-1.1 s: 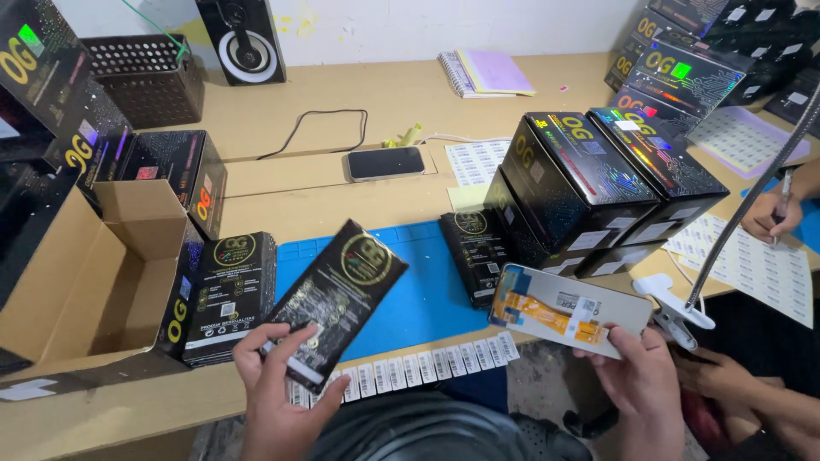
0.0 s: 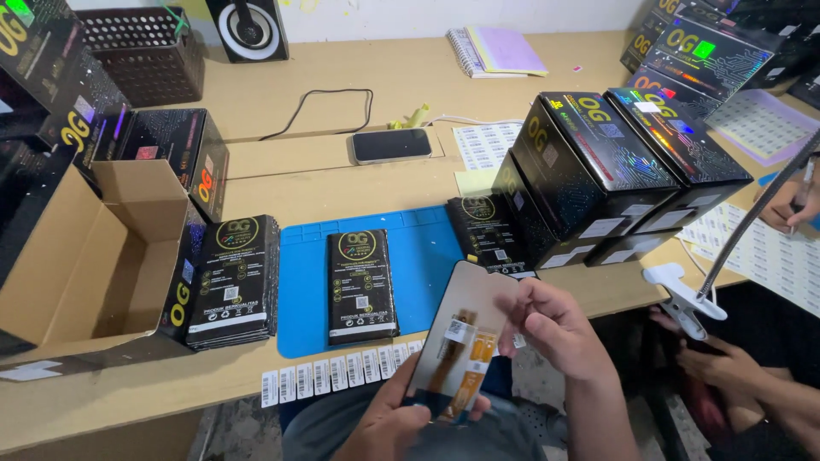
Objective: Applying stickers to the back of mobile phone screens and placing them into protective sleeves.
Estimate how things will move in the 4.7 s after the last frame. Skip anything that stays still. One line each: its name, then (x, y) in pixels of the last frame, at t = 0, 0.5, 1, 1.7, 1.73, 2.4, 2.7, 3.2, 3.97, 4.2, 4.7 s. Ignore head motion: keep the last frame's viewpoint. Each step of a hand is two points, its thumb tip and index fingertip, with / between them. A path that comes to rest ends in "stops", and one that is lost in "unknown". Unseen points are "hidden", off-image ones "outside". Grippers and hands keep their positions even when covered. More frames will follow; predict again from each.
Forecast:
phone screen with orange flex cable: (461, 342) (388, 296) (384, 275) (388, 280) (388, 280) (375, 277) (363, 272) (378, 276) (386, 280) (400, 285) (407, 289)
left hand: (431, 405)/(456, 348) (383, 385)/(385, 304) (395, 370)/(378, 277) (401, 373)/(380, 276) (401, 374)/(380, 276) (390, 378)/(365, 273) (376, 362)/(355, 266) (395, 363)/(383, 277) (412, 361)/(387, 284) (415, 350)/(402, 290) (416, 357)/(411, 297)
right hand: (529, 320)/(517, 320) (496, 298)/(543, 304) (469, 369)/(490, 361) (475, 444)/(419, 374) (474, 444)/(420, 374) (466, 455)/(422, 395) outside/(419, 439) (431, 421)/(430, 382) (438, 412)/(440, 375) (473, 399)/(460, 354) (467, 388)/(453, 359)

